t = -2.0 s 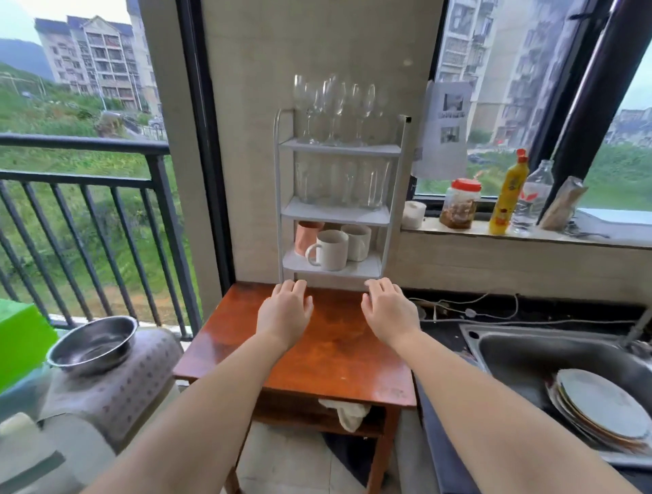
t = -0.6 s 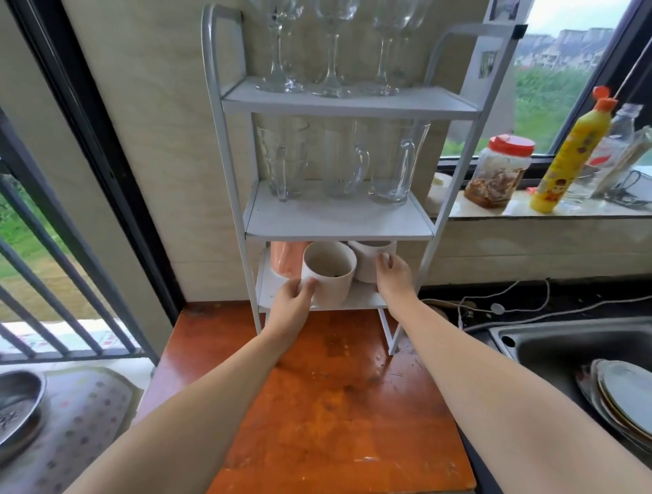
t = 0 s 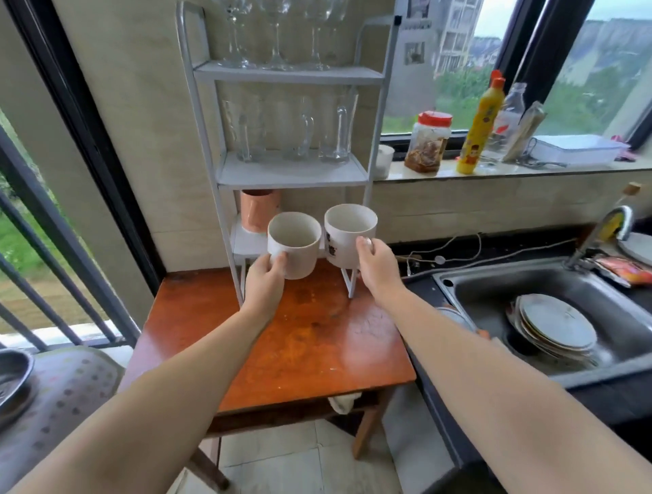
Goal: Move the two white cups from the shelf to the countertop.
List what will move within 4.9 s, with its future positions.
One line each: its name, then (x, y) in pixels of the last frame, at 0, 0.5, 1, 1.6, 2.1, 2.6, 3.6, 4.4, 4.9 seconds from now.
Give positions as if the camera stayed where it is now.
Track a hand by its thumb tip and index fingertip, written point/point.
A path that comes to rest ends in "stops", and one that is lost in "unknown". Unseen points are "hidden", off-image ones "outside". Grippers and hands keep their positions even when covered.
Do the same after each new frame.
plain white mug: (294, 244) (524, 345) outside hidden hidden hidden hidden hidden hidden
white mug with purple print: (349, 235) (637, 365) outside hidden hidden hidden hidden hidden hidden
left hand: (282, 251)/(289, 263) (498, 347)/(502, 378) outside unknown
right hand: (362, 237)/(357, 256) outside outside unknown

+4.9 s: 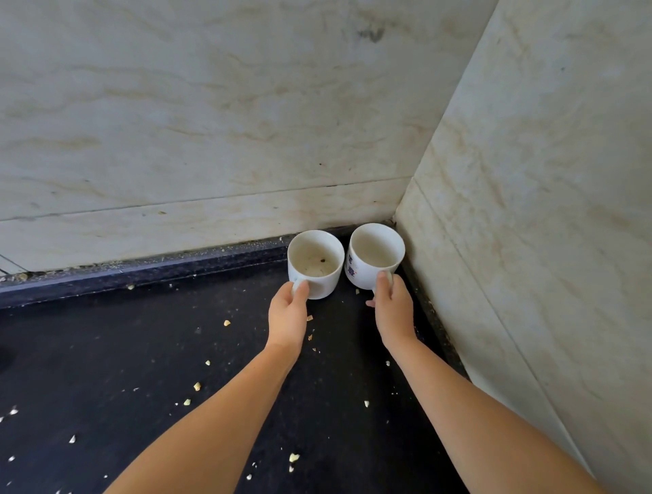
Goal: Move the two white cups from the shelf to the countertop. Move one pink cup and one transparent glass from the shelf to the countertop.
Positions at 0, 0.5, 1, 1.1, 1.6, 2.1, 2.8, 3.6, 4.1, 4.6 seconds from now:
left hand: (303, 282)/(306, 299) (291, 278)/(285, 273) (125, 374)/(103, 329) outside unknown
right hand: (382, 273)/(372, 283) (384, 270)/(391, 258) (228, 337)/(232, 284) (138, 410)/(142, 340) unknown

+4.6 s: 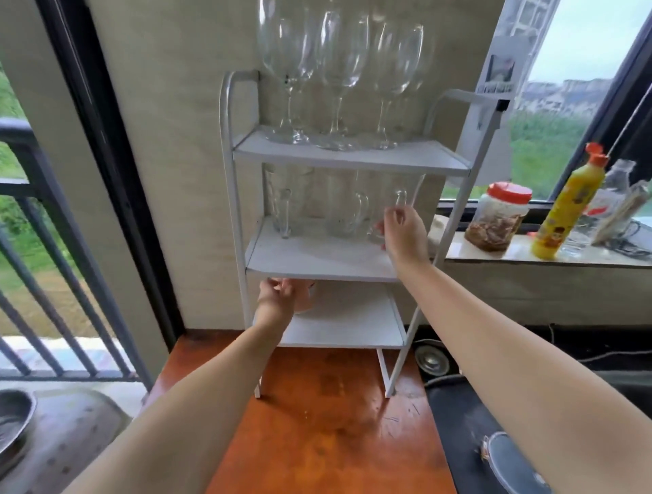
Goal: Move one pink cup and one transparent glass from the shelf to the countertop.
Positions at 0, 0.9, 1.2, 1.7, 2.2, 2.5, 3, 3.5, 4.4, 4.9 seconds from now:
pink mug: (297, 294) (305, 319) (364, 371) outside hidden hidden hidden hidden hidden hidden
tall smooth glass mug: (394, 207) (392, 252) (523, 363) outside hidden hidden hidden hidden hidden hidden
left hand: (289, 284)/(282, 285) (291, 317)/(294, 326) (349, 370)/(349, 375) outside unknown
right hand: (391, 209)/(383, 213) (410, 240)/(404, 278) (566, 352)/(569, 421) unknown

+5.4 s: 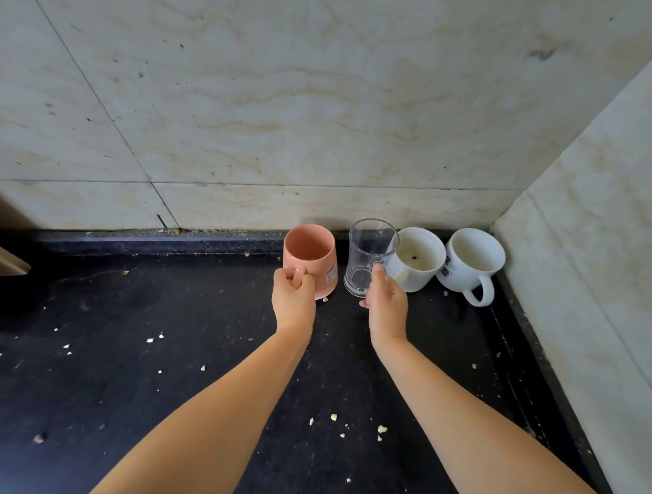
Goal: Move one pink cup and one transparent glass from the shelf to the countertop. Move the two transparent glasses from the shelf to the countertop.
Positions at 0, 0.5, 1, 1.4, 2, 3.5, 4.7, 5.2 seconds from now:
tall smooth glass mug: (369, 256) (371, 251) (362, 271) stops
left hand: (303, 276)/(300, 275) (310, 282)/(307, 281) (301, 270)/(291, 262) (234, 265)/(232, 245) unknown
right hand: (377, 265)/(372, 295) (375, 265)/(364, 289) (394, 252)/(386, 260) (308, 241)/(312, 218) unknown

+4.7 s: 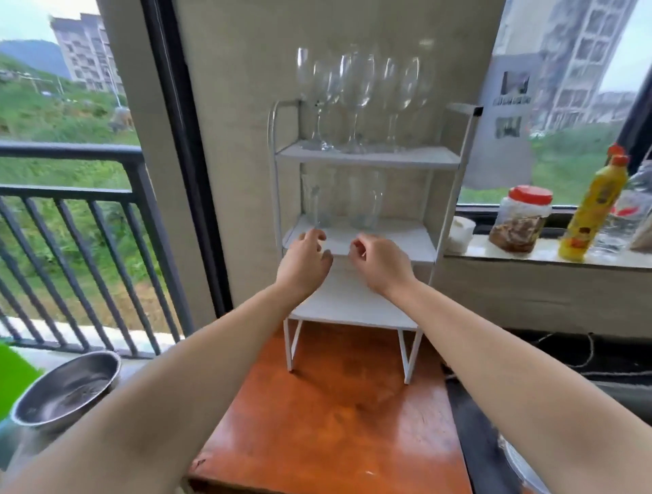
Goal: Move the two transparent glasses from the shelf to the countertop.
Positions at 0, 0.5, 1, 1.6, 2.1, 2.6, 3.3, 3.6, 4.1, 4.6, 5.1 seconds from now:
grid-patterned glass mug: (319, 200) (319, 193) (324, 191) (395, 258) outside hidden hidden hidden hidden hidden hidden
ribbed glass mug: (366, 201) (359, 200) (367, 204) (490, 287) outside hidden hidden hidden hidden hidden hidden
left hand: (327, 249)/(321, 235) (320, 200)/(321, 207) (327, 195)/(332, 204) (398, 282)/(403, 302) outside unknown
right hand: (354, 245)/(356, 252) (373, 191)/(370, 208) (383, 190)/(375, 211) (518, 289)/(511, 320) outside unknown

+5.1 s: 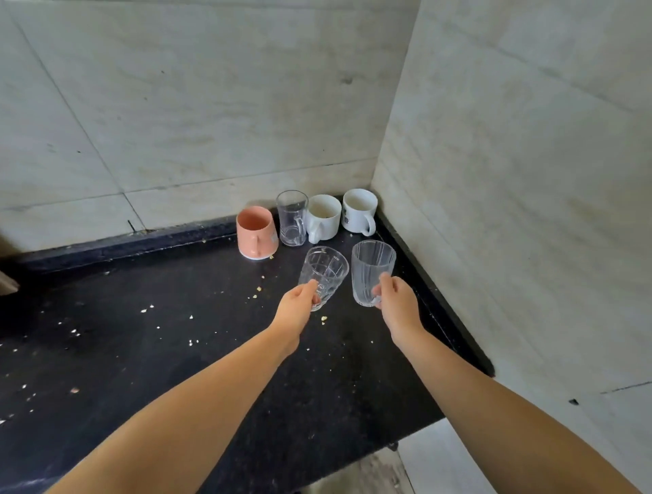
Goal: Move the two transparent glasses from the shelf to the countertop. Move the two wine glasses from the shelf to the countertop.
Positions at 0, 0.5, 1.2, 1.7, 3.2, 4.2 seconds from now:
grid-patterned glass mug: (323, 275) (355, 236) (354, 229) (357, 227) hidden hidden
ribbed glass mug: (372, 272) (386, 238) (386, 233) (388, 231) hidden hidden
left hand: (311, 283)/(314, 303) (349, 251)/(354, 263) (352, 245)/(358, 254) (348, 234)/(345, 239) unknown
right hand: (385, 273)/(374, 290) (393, 245)/(382, 257) (389, 245)/(380, 254) (400, 234)/(396, 240) unknown

